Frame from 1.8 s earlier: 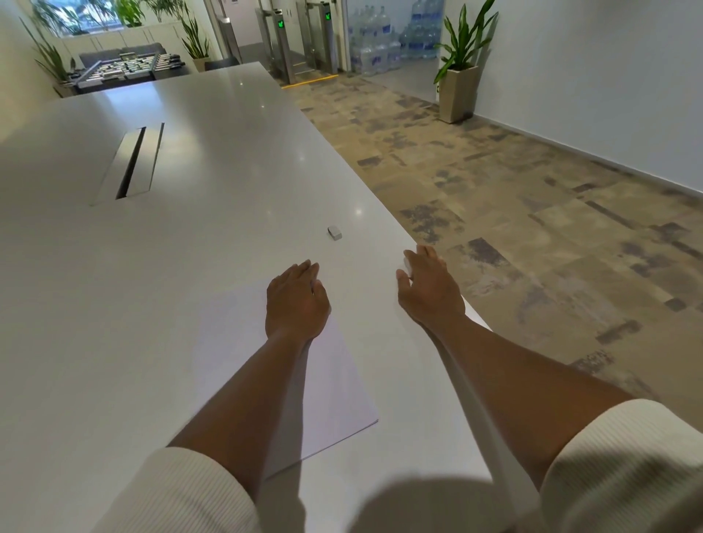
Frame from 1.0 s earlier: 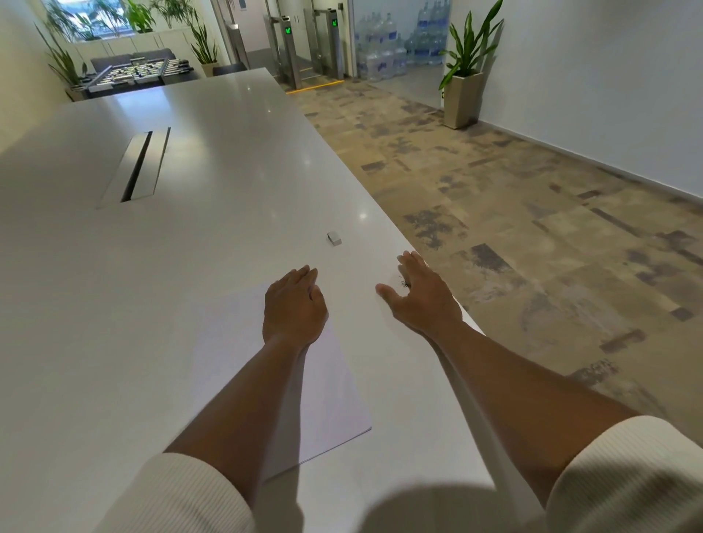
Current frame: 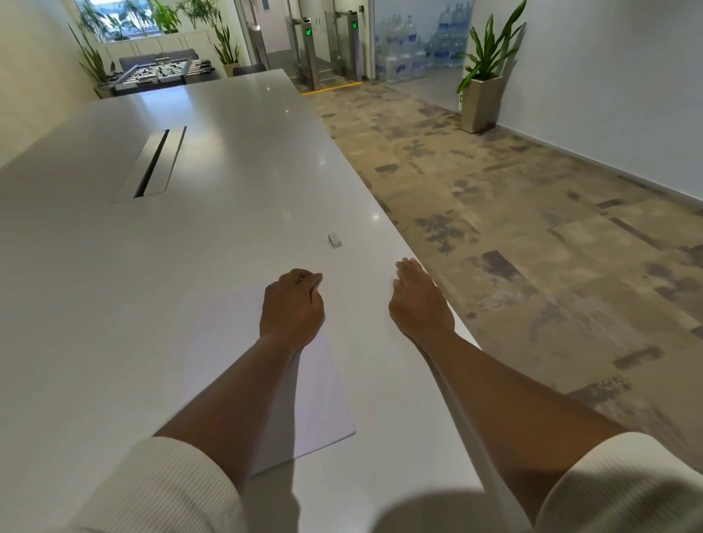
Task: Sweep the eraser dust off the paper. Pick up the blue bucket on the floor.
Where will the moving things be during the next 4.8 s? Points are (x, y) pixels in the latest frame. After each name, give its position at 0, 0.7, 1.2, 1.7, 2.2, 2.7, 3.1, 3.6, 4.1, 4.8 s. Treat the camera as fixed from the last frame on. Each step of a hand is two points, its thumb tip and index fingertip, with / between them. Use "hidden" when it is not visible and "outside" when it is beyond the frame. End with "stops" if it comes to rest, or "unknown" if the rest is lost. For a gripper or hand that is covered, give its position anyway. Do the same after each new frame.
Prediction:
left hand: (309, 288)/(317, 275) (312, 285)/(319, 283) (358, 280)/(362, 272) (361, 281)/(360, 266) (363, 285)/(355, 270) (372, 282)/(363, 271) (390, 271)/(383, 254) (499, 259)/(480, 235) (527, 327)/(502, 305) (460, 439)/(452, 429)
right hand: (399, 280)/(399, 261) (419, 272)/(411, 254) (391, 285)/(396, 279) (385, 286)/(407, 262) (404, 274)/(403, 266) (409, 266)/(409, 276) (443, 260)/(446, 267) (523, 272)/(516, 250) (553, 331)/(549, 323) (504, 420)/(504, 417)

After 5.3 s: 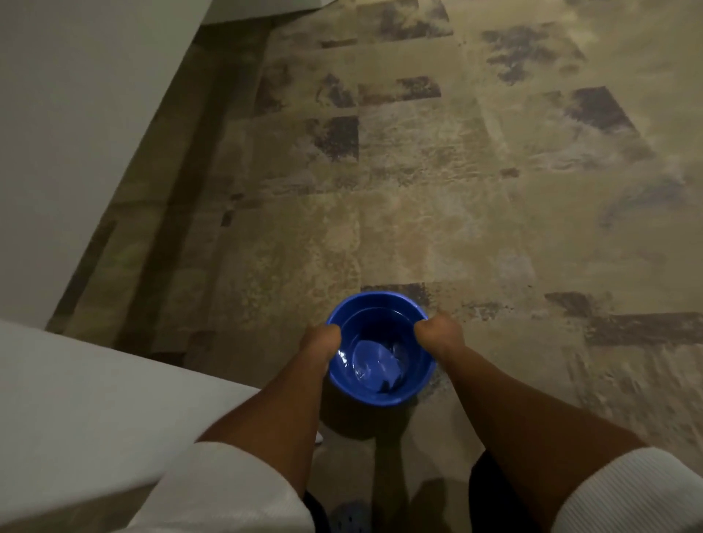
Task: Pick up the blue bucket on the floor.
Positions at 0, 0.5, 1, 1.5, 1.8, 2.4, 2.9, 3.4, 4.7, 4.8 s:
blue plastic bucket: (380, 348) (382, 334) (404, 240) hidden hidden hidden hidden hidden hidden hidden
left hand: (331, 336)/(335, 338) (338, 330)/(349, 337) (306, 242)/(327, 262) outside unknown
right hand: (422, 327)/(424, 339) (432, 322)/(435, 325) (517, 209)/(506, 208) unknown

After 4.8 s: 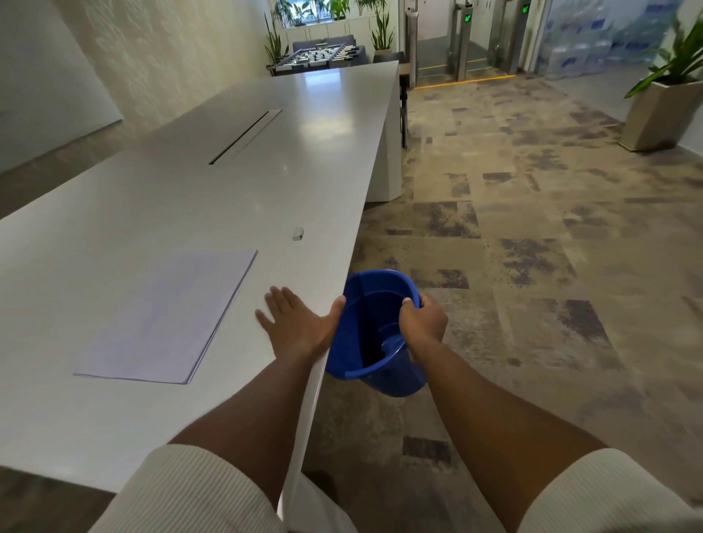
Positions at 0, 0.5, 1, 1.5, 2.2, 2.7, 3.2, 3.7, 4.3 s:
blue plastic bucket: (376, 332) (381, 336) (374, 338) (392, 352) (385, 345) (377, 343) (387, 345) (379, 345) (396, 348)
left hand: (339, 297)/(284, 285) (369, 288)/(373, 282) (316, 306)/(279, 291) (395, 296)/(401, 296) (359, 309)/(337, 283) (348, 295)/(321, 282) (370, 314)/(348, 284) (343, 306)/(317, 280) (367, 297)/(370, 272)
right hand: (410, 299)/(403, 295) (410, 302)/(402, 299) (409, 305)/(401, 301) (413, 312)/(405, 309) (416, 310)/(408, 307) (413, 309)/(406, 305) (413, 311)/(405, 306) (414, 310)/(408, 304) (427, 312)/(418, 311)

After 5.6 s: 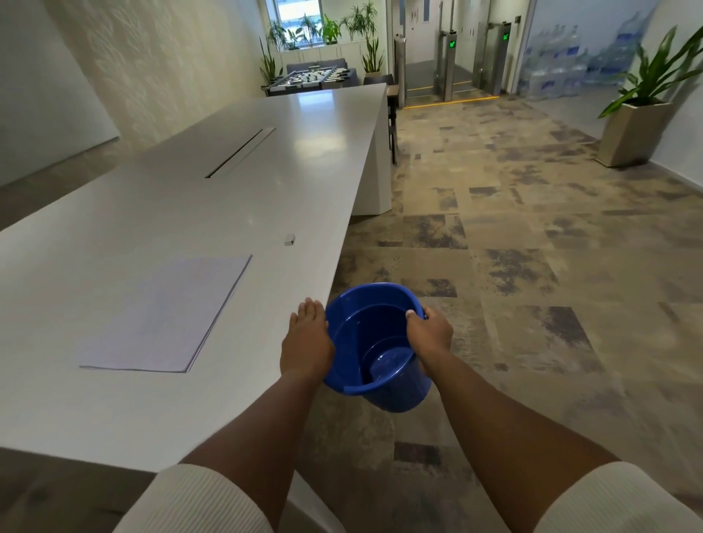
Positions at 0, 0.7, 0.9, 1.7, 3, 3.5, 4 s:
blue plastic bucket: (378, 346) (387, 357) (400, 367) (417, 408) (388, 503) stops
left hand: (325, 324)/(316, 295) (375, 333)/(363, 356) (379, 354)/(379, 338) (370, 379)/(366, 385) (357, 483)/(359, 485) (357, 489)/(361, 493) (368, 485)/(361, 481)
right hand: (413, 312)/(406, 311) (418, 321)/(409, 319) (433, 333)/(424, 334) (463, 381)/(456, 382) (420, 489)/(413, 491) (417, 492)/(411, 495) (414, 492)/(425, 487)

